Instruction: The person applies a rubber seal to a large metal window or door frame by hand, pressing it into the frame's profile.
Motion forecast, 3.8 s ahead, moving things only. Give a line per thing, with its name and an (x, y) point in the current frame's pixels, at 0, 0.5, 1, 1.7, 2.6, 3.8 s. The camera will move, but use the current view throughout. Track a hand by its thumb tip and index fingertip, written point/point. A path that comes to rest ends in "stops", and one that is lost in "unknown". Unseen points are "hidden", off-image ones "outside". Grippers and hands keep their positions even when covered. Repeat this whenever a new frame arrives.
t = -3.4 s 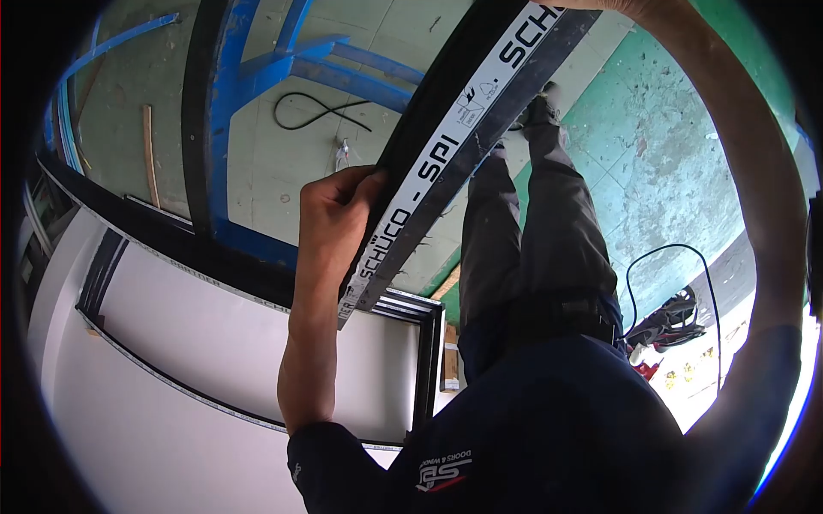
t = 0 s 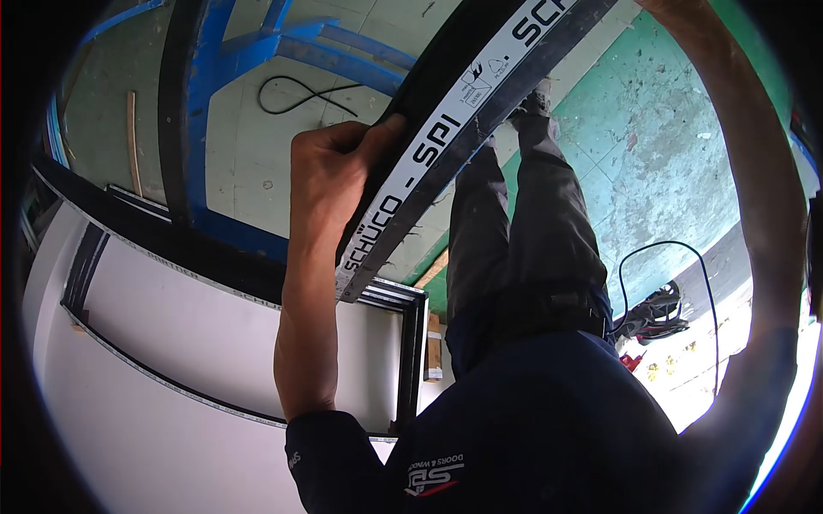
large black metal frame with white Schüco tape: hidden (413, 155) (346, 235) (321, 287) (375, 150) hidden

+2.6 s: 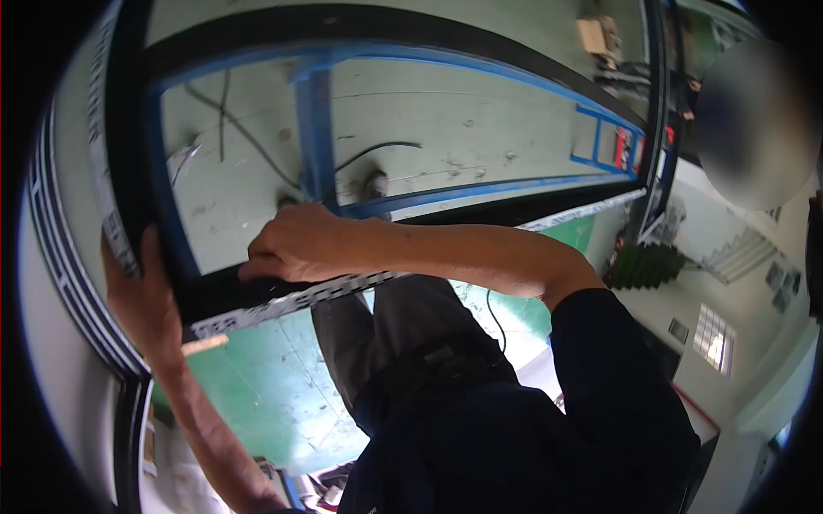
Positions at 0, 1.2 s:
large black metal frame with white Schüco tape: (411, 231) (561, 210)
left hand: (145, 231)/(114, 220) (142, 218)/(91, 221)
right hand: (254, 277)/(272, 267) (624, 208)/(621, 201)

